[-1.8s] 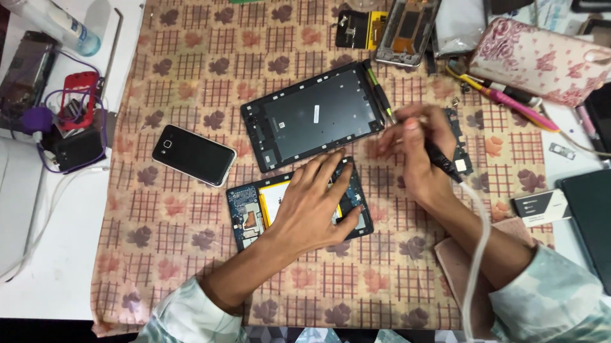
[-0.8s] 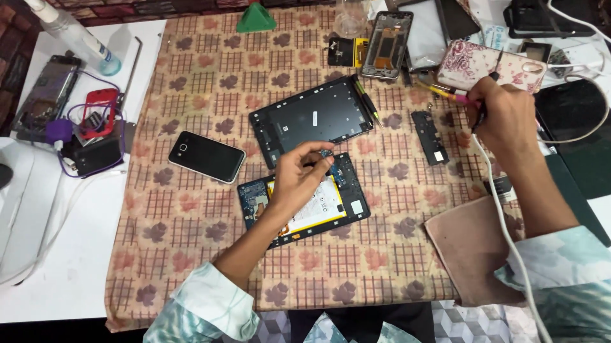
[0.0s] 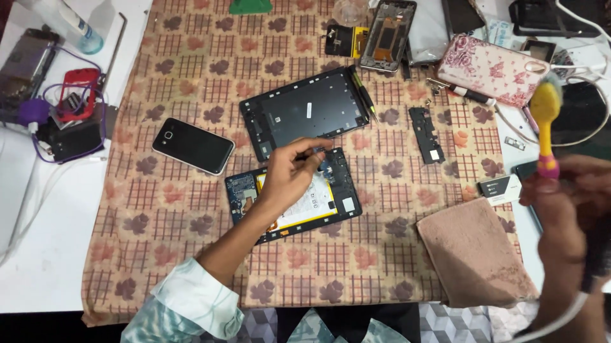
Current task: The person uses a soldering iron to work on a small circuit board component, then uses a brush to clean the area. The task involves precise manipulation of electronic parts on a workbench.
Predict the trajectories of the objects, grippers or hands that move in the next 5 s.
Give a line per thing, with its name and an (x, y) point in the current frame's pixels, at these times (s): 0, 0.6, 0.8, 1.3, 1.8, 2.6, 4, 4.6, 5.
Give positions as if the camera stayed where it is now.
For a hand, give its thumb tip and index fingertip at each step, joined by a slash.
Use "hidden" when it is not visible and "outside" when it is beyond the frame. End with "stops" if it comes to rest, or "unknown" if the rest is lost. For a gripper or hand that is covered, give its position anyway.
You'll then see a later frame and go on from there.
black soldering iron with white cord: (596, 259) (445, 174) (464, 172) hidden hidden hidden hidden hidden hidden
pink and yellow toothbrush: (548, 164) (419, 162) (419, 160) (423, 161) (423, 161) (423, 161) (365, 187) (360, 205) (369, 197)
right hand: (523, 179)/(530, 176) (430, 180)/(431, 157) (445, 172)/(464, 156) (484, 183)/(503, 168) (455, 177)/(470, 160) (462, 182)/(477, 163) (378, 214)/(370, 192) (368, 234)/(363, 215) (379, 228)/(375, 207)

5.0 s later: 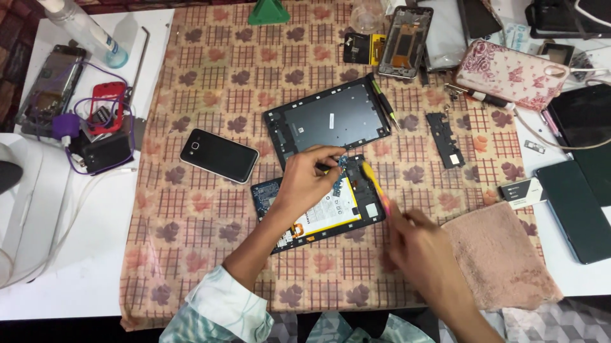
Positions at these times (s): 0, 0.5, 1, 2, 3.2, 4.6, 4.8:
pink and yellow toothbrush: (385, 201) (380, 192) (377, 195) (363, 203) (376, 220) (377, 171) (378, 142)
small blue circuit board: (340, 175) (340, 178) (341, 175) (342, 176) (342, 172) (347, 167) (351, 157)
left hand: (337, 169)/(344, 151) (338, 169)/(343, 157) (338, 168)/(342, 157) (337, 165)/(337, 152) (336, 161)/(327, 159) (344, 151)/(334, 153) (344, 150)/(333, 151)
right hand: (394, 231)/(391, 211) (393, 224)/(389, 203) (387, 230)/(383, 216) (370, 232)/(366, 212) (383, 246)/(379, 230) (365, 219)/(374, 174) (357, 174)/(364, 154)

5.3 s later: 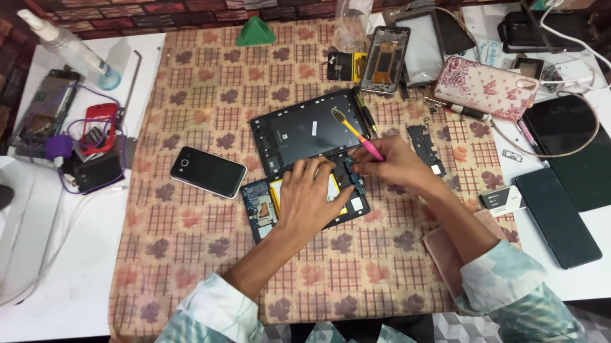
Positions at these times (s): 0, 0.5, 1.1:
pink and yellow toothbrush: (368, 146) (366, 148) (360, 156)
left hand: (347, 188)/(331, 167) (337, 189)/(332, 180) (346, 195)/(338, 165)
right hand: (357, 169)/(356, 160) (354, 174)/(354, 165) (354, 185)/(349, 167)

